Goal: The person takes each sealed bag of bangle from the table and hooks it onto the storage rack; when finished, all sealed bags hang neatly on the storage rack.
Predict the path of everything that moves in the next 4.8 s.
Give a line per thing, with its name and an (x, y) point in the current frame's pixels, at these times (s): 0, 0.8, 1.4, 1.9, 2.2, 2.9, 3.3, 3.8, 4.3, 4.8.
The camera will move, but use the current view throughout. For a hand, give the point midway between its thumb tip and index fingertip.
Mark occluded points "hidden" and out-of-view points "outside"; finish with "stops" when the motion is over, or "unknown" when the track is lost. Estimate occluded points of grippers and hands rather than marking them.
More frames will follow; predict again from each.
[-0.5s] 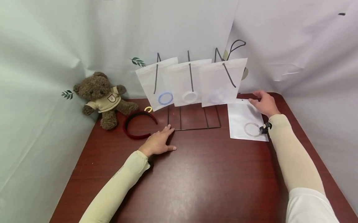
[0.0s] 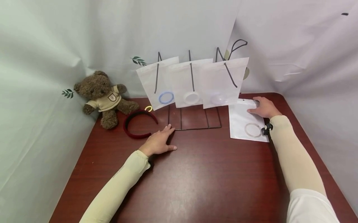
white sealed bag with brownish bangle: (248, 121) (246, 126) (246, 134) (246, 135) (245, 134) (238, 124) (229, 121) (215, 115) (199, 112) (193, 107)
right hand: (251, 105) (256, 110) (258, 116) (261, 118) (261, 117) (255, 115) (244, 111) (227, 105) (209, 99) (201, 91)

